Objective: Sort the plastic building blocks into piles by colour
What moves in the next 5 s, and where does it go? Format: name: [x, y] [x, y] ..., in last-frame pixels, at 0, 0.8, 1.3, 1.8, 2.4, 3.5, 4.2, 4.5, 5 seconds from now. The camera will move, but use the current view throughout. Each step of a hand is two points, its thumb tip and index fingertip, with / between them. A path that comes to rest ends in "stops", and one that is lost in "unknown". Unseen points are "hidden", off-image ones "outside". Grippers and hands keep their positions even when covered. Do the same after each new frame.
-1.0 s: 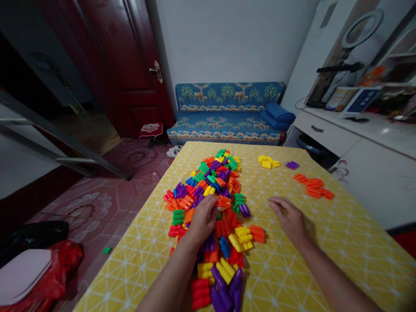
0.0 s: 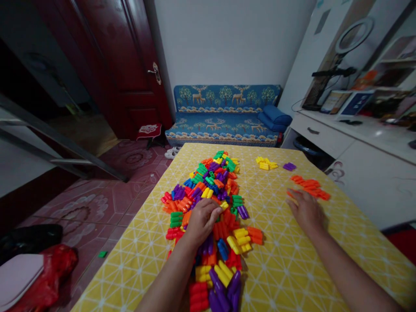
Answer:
orange plastic block: [292, 198] [297, 185] stops
yellow plastic block: [240, 233] [240, 233] [240, 233] [240, 233] [241, 231] [243, 225] [265, 208] stops
yellow plastic block: [244, 240] [244, 240] [244, 240] [244, 240] [243, 237] [246, 232] [273, 211] [283, 207] [275, 211]
yellow plastic block: [207, 194] [207, 194] [210, 194] [213, 200] [212, 208] stops
left hand: [221, 208]/[223, 214] [220, 207]/[222, 211] [213, 202]/[214, 188] [208, 202]/[214, 200] [212, 210]/[218, 207] [215, 209]/[219, 202] [218, 209]/[220, 203] stops
right hand: [289, 197]/[288, 191] [270, 202]/[273, 193] [253, 207]/[250, 202] [244, 225]/[240, 216] [240, 240]/[233, 225] [244, 232]/[238, 219] [265, 210]/[267, 198] [276, 205]/[280, 195] [266, 210]/[272, 196]

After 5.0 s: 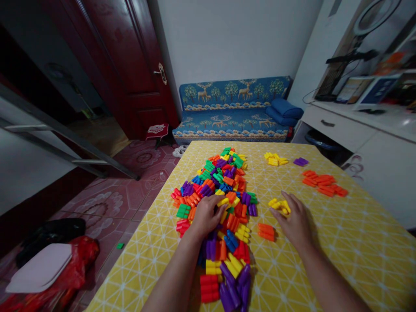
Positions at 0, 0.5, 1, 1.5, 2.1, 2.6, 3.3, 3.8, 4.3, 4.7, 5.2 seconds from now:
yellow plastic block: [275, 204] [278, 186] [266, 173] [265, 173] [271, 165] stops
yellow plastic block: [285, 207] [285, 190] [285, 188] [281, 167] stops
bunch of orange plastic blocks: hidden hidden hidden hidden hidden hidden [236, 176] [235, 181] [233, 185] [229, 193] [230, 201]
left hand: [226, 205]/[228, 199] [226, 205]/[228, 200] [227, 205]/[228, 200] [226, 205]/[228, 200] [226, 205]/[228, 200] [225, 206]/[229, 200] [225, 205]/[229, 200] [225, 205]/[229, 199] [225, 204]/[229, 198] [222, 202]/[223, 195] [223, 209]/[227, 188]
right hand: [275, 206]/[281, 192] [278, 191]/[279, 181] [277, 199]/[282, 190] [270, 175]/[278, 169] [260, 182]/[260, 171] [257, 189]/[259, 178] [235, 181]/[235, 167] [239, 183]/[235, 179] [236, 187]/[230, 175] [233, 199]/[223, 186] [232, 205]/[224, 195]

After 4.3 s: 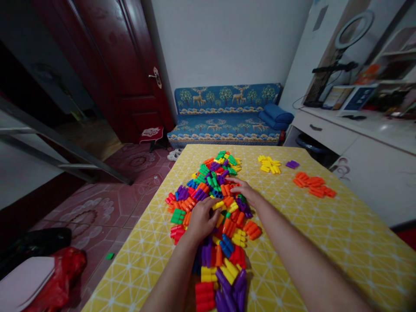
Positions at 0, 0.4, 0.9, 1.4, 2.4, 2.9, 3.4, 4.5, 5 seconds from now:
bunch of orange plastic blocks: [228, 189] [224, 197] [225, 205] [236, 206] [318, 209] [328, 199] [333, 198] stops
green plastic block: [244, 200] [244, 200] [244, 200] [244, 200] [244, 200] [244, 200] [244, 200] [232, 199] [239, 197]
left hand: [220, 208]/[224, 202] [217, 206]/[218, 199] [219, 213]/[222, 191] [217, 208]/[225, 201] [219, 207]/[224, 205] [219, 207]/[224, 206] [219, 207]/[224, 206] [216, 202]/[220, 201] [215, 189]/[220, 180]
right hand: [231, 190]/[225, 178] [229, 202]/[218, 189] [227, 209]/[219, 199] [228, 205]/[232, 201] [310, 206]/[311, 204] [320, 197]/[331, 191] unknown

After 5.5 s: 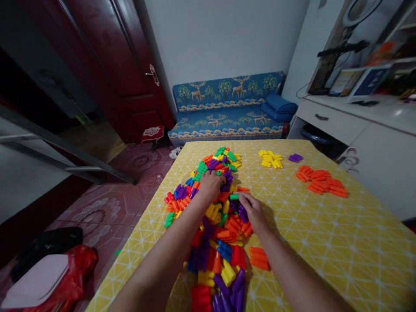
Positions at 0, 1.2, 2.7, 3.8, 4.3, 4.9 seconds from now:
green plastic block: [234, 198] [239, 197] [223, 208] [275, 184] [276, 181] [276, 180]
green plastic block: [218, 174] [217, 200] [218, 187] hidden hidden hidden
left hand: [221, 185]/[225, 182] [225, 199]/[228, 197] [218, 191]/[217, 183] [223, 194]/[226, 200] [223, 194]/[225, 202] [221, 199]/[228, 193]
right hand: [239, 195]/[234, 194] [239, 200]/[240, 196] [224, 210]/[222, 205] [276, 187]/[277, 185] [275, 188]/[277, 186] [260, 188]/[259, 189]

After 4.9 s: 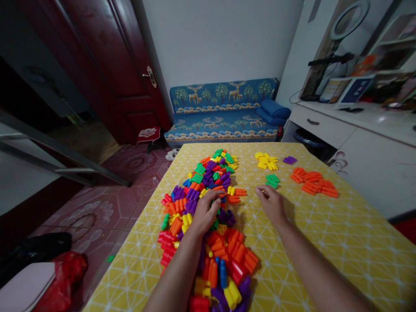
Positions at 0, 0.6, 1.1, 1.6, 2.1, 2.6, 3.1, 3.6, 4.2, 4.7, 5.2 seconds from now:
green plastic block: hidden [218, 203] [237, 194] [236, 197] [236, 197] [234, 196] [249, 198] [281, 193] [281, 188] [284, 186] [284, 186]
green plastic block: [198, 178] [198, 178] [198, 178] [202, 176] [207, 175] [223, 193] [224, 194] [224, 196] [224, 196] [227, 201] [267, 190]
left hand: [220, 200]/[227, 194] [227, 204]/[221, 189] [223, 199]/[224, 193] [201, 185]/[207, 169] [208, 180]/[212, 172] [221, 197]/[226, 194] [224, 198]/[226, 197] [224, 198]/[225, 196] [223, 198]/[225, 195] [228, 205]/[231, 203] [228, 205]/[229, 202]
right hand: [258, 189]/[256, 190] [222, 214]/[219, 196] [236, 202]/[237, 192] [235, 202]/[237, 193] [235, 202]/[237, 193] [235, 202]/[236, 189] [242, 197]/[246, 187] [282, 194]/[286, 192] [285, 193]/[288, 184] [232, 207]/[228, 197] [271, 192]/[270, 188]

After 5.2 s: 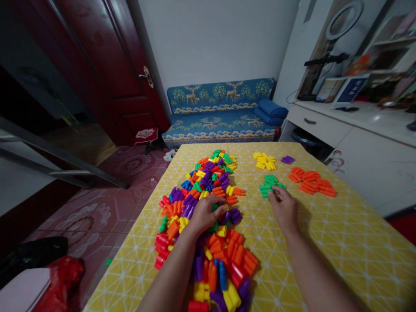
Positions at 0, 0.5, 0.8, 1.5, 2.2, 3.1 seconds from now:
green plastic block: [266, 190] [276, 189] stops
orange plastic block: [239, 192] [239, 192] [239, 192] [238, 197] [305, 176] [304, 178]
left hand: [227, 207]/[228, 203] [223, 205]/[225, 197] [217, 210]/[226, 192] [213, 197]/[218, 190] [213, 198]/[219, 194] [214, 195]/[211, 180]
right hand: [269, 192]/[269, 189] [265, 194]/[265, 193] [236, 207]/[233, 196] [241, 201]/[235, 195] [297, 174]/[299, 170] [222, 189]/[222, 180]

